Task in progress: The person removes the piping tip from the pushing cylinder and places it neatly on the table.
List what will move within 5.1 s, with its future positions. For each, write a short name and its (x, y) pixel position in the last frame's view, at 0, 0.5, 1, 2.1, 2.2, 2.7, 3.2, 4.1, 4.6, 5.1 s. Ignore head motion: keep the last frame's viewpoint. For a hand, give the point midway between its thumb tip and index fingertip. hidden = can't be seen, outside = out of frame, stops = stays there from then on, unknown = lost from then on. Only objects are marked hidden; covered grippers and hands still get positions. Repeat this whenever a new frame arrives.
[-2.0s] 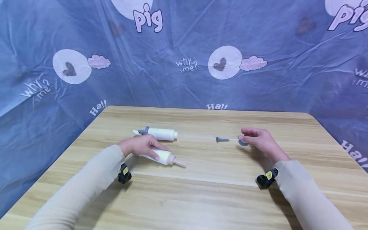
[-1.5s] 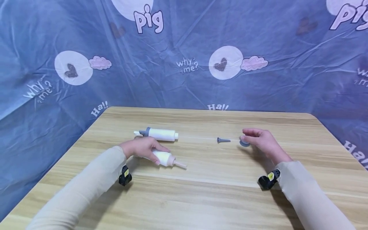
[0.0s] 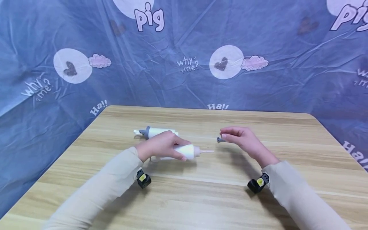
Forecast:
white piping cylinder with pink plunger cap: (178, 152) (186, 150) (190, 149) stops
long pink piping tip: (207, 151) (211, 149) hidden hidden hidden (219, 150) stops
pink screw collar ring: (197, 151) (204, 150) (209, 148) (210, 150) stops
left hand: (191, 153) (200, 152) (204, 152) stops
right hand: (226, 134) (214, 143) (209, 147) (211, 150) (211, 150) (211, 152) (211, 149) (211, 151) stops

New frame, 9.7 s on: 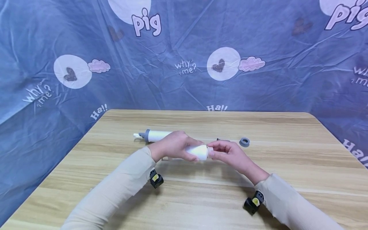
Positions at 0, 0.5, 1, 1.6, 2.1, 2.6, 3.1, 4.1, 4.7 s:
white piping cylinder with pink plunger cap: (190, 152) (190, 153) (191, 153) (191, 152) (189, 153) (189, 153) (187, 154) (162, 154) (155, 154)
left hand: (205, 155) (204, 155) (204, 155) (204, 155) (204, 155) (203, 155) (202, 155) (176, 154) (168, 156)

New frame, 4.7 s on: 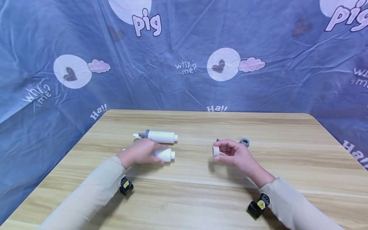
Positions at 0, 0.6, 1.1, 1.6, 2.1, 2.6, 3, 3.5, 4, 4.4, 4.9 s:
long pink piping tip: (223, 153) (223, 153) (224, 153) (224, 153) (222, 154) hidden hidden hidden (204, 151) (211, 149) (212, 147)
pink screw collar ring: (216, 151) (217, 151) (217, 151) (217, 151) (215, 152) (213, 151) (211, 149) (208, 150) (208, 149) (206, 146) (205, 144)
left hand: (168, 157) (169, 159) (169, 161) (169, 159) (179, 150) (196, 146) (206, 149) (210, 150) (211, 150) (209, 147) (207, 145)
right hand: (219, 153) (219, 153) (220, 153) (220, 153) (219, 154) (217, 151) (215, 150) (213, 151) (212, 151) (215, 149) (217, 149)

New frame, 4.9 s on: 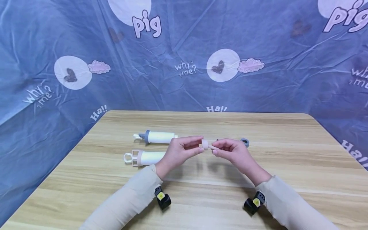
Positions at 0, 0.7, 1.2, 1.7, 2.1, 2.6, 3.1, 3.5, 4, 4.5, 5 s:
pink screw collar ring: (205, 144) (205, 147) (206, 147) (208, 147) (207, 146) (207, 146) (208, 147) (208, 147) (211, 147) (220, 145) (233, 144)
left hand: (207, 145) (208, 147) (209, 148) (210, 147) (209, 147) (209, 146) (210, 148) (210, 148) (208, 146) (209, 146) (218, 148)
right hand: (217, 150) (216, 150) (216, 150) (217, 149) (216, 149) (213, 148) (212, 149) (212, 149) (216, 148) (225, 146) (237, 144)

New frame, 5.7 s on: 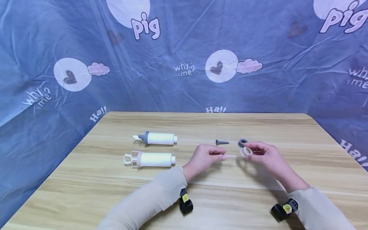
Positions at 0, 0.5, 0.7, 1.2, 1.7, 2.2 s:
pink screw collar ring: (246, 152) (251, 157) stops
left hand: (231, 157) (233, 160) (233, 160) (234, 163) stops
right hand: (250, 152) (253, 157) (254, 159) (253, 161) stops

